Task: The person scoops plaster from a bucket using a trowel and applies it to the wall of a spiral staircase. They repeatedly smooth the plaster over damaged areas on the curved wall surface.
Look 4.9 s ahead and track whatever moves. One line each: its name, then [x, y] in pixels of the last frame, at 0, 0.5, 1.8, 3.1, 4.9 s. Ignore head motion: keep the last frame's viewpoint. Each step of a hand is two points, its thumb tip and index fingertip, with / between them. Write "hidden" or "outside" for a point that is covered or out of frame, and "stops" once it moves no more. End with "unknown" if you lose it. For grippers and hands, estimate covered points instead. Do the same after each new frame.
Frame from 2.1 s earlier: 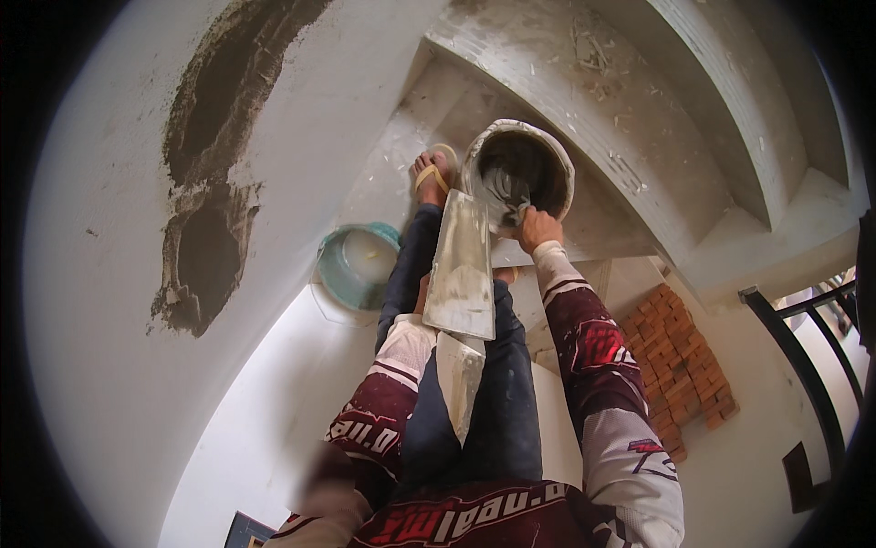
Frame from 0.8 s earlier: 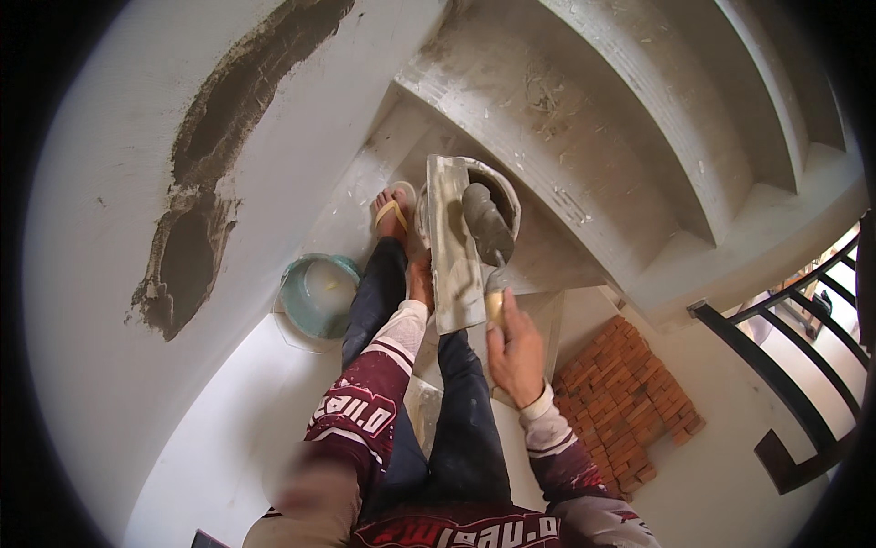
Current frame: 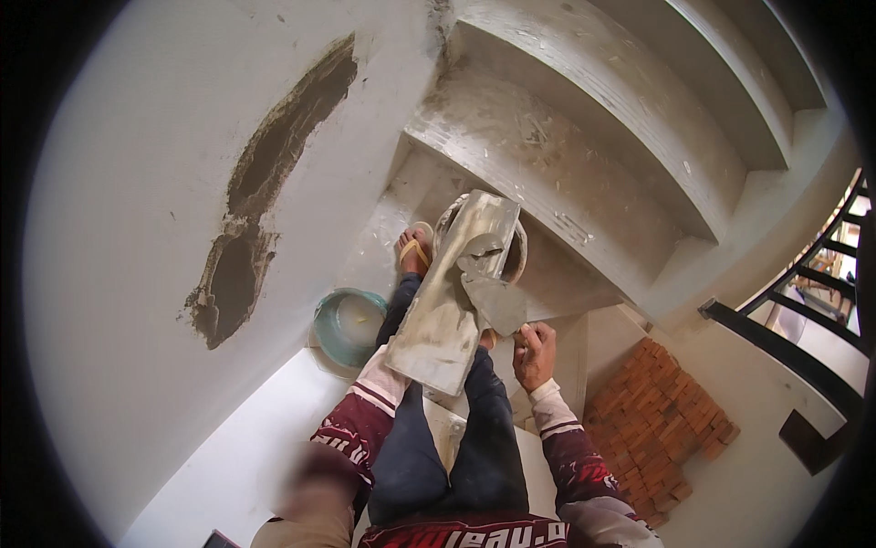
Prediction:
rectangular steel finishing trowel: [454, 292] [441, 301] [447, 310] [432, 330] [465, 132]
pointed trowel with wooden handle: [502, 310] [528, 309] [508, 356] [524, 323] hidden
left hand: [421, 288]/[443, 287] [416, 285]/[441, 285] [417, 278]/[443, 279] [413, 334]/[449, 345] [413, 327]/[399, 300]
right hand: [524, 345]/[527, 326] [540, 354]/[544, 333] [542, 387]/[534, 370] [544, 358]/[529, 352] [490, 128]/[464, 130]

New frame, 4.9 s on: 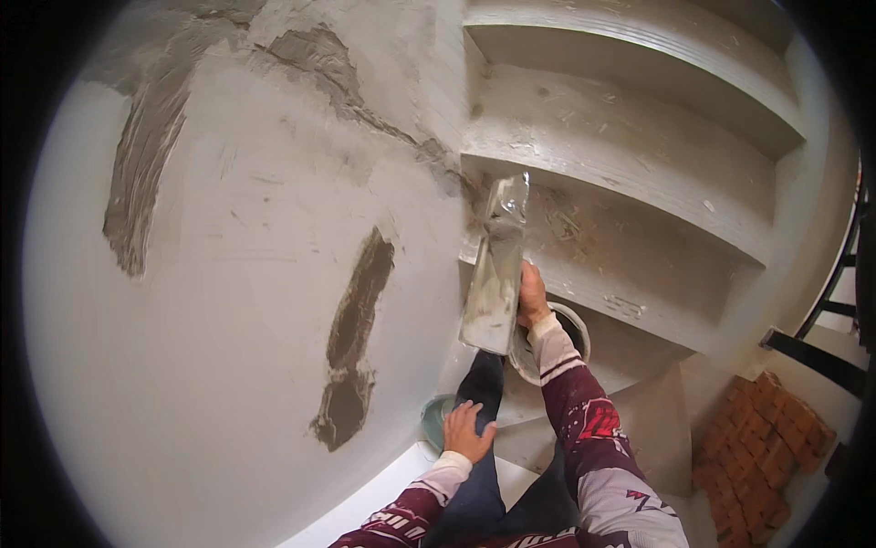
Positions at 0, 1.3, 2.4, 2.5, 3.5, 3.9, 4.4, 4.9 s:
rectangular steel finishing trowel: [497, 266] [384, 200] [460, 192] [452, 193] [476, 234] [463, 227] [467, 245] [513, 288]
left hand: [491, 424]/[479, 405] [483, 375]/[467, 349] [489, 389]/[473, 360] [486, 388]/[470, 360] [488, 398]/[474, 370] [486, 400]/[472, 372] [488, 397]/[472, 371] [494, 401]/[478, 376]
right hand: [516, 256]/[497, 264] [399, 168]/[392, 183] [468, 180]/[464, 200] [462, 180]/[457, 201] [486, 226]/[477, 238] [472, 215]/[464, 227] [485, 231]/[471, 239] [523, 292]/[510, 290]

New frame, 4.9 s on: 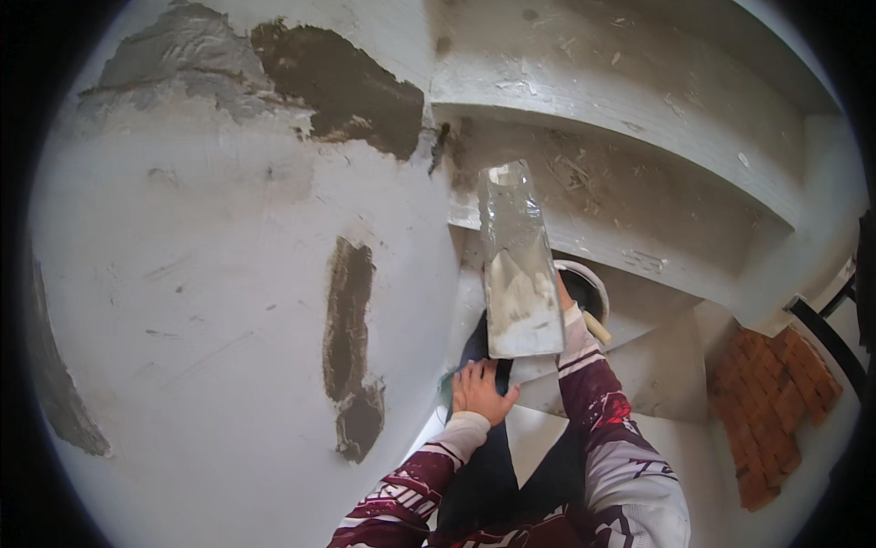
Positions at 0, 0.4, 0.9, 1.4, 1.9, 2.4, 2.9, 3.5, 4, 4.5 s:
rectangular steel finishing trowel: [517, 260] [564, 350] [538, 375] [545, 358] [544, 352] [529, 357] [523, 345] [526, 356] [540, 371] [542, 349]
pointed trowel with wooden handle: [593, 325] [593, 325] [579, 319] [580, 339] [577, 338] [583, 337] [606, 350] [585, 379] [593, 345] [601, 358]
left hand: [514, 387]/[492, 361] [524, 388]/[525, 381] [526, 384]/[542, 376] [529, 357]/[543, 358] [527, 350]/[542, 343] [513, 359]/[528, 352] [502, 352]/[514, 342] [511, 357]/[522, 350] [531, 368]/[538, 363] [532, 360]/[522, 350]
right hand: [531, 265]/[514, 262] [577, 350]/[558, 346] [588, 333]/[598, 318] [592, 377]/[600, 357] [597, 378]/[595, 350] [613, 351]/[598, 358] [622, 378]/[618, 375] [617, 386]/[606, 393] [620, 359]/[610, 366] [628, 380]/[616, 383]

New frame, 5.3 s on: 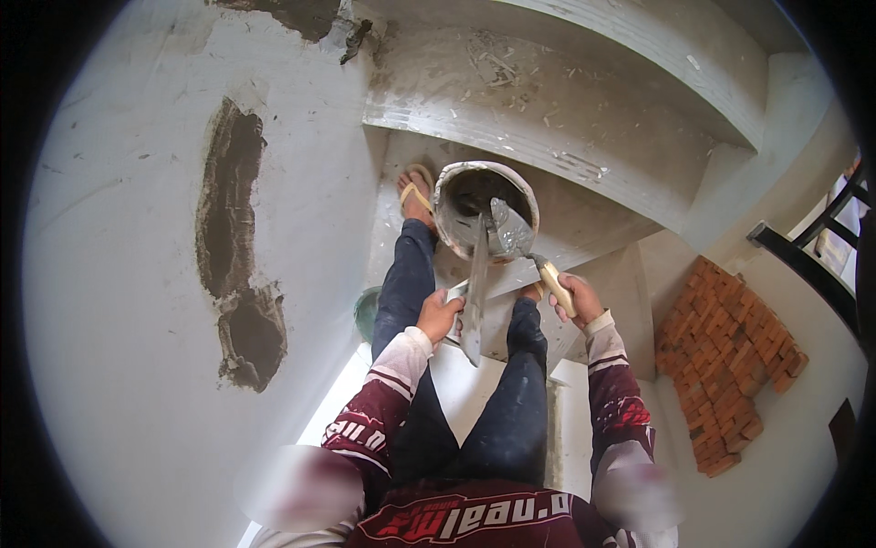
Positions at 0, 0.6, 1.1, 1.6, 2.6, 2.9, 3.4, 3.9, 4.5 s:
rectangular steel finishing trowel: [475, 290] [452, 277] [421, 279] [409, 282] [426, 262] [429, 274] [438, 216] [380, 103] [344, 88]
pointed trowel with wooden handle: [527, 251] [520, 274] [510, 230] [488, 234] [524, 262] [507, 239] stops
left hand: [459, 300]/[461, 291] [442, 281]/[465, 282] [390, 285]/[419, 280] [380, 292]/[400, 281] [413, 276]/[432, 271] [384, 294]/[417, 289] [409, 292]/[430, 290] [396, 307]/[383, 288] [377, 263]/[362, 242]
right hand: [561, 279]/[547, 285] [536, 330]/[540, 301] [511, 256]/[520, 243] [496, 249]/[499, 245] [533, 315]/[541, 293] [497, 261]/[502, 240] [451, 217]/[431, 211] [392, 89]/[381, 101] [355, 90]/[352, 103]

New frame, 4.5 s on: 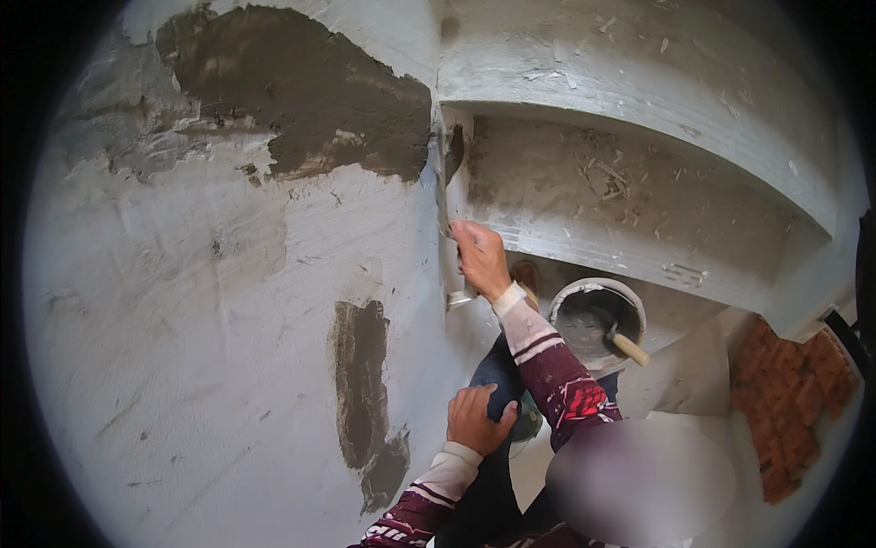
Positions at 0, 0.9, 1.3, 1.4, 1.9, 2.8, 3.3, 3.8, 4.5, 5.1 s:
rectangular steel finishing trowel: [445, 212] [471, 207] [446, 197] [432, 203] [466, 208] [464, 202] [473, 202] [456, 230] [459, 207] [450, 209]
right hand: [461, 219]/[454, 227] [480, 208]/[476, 206] [456, 189]/[457, 195] [441, 198]/[442, 202] [472, 193]/[465, 212] [476, 187]/[470, 202] [483, 186]/[478, 205] [469, 221]/[460, 237] [471, 196]/[467, 208] [461, 201]/[455, 215]

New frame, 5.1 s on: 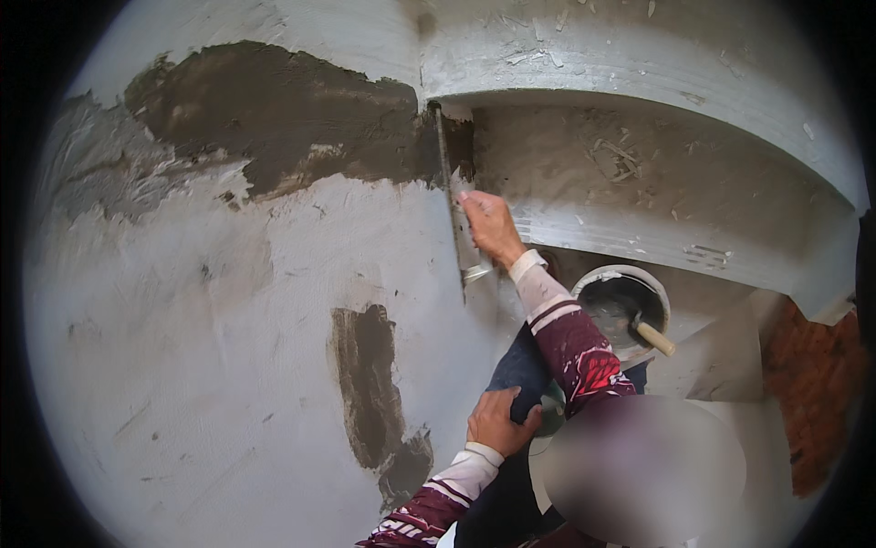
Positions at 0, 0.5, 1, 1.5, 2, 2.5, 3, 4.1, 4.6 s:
rectangular steel finishing trowel: [453, 205] [441, 158] [444, 225] [384, 172] [421, 152] [445, 175] [217, 219] [426, 220] [470, 188]
right hand: [462, 196]/[460, 211] [465, 155]/[462, 158] [455, 221]/[456, 228] [399, 178]/[405, 193] [441, 148]/[448, 162] [453, 156]/[456, 180] [214, 178]/[244, 221] [444, 209]/[446, 216] [475, 177]/[476, 195]

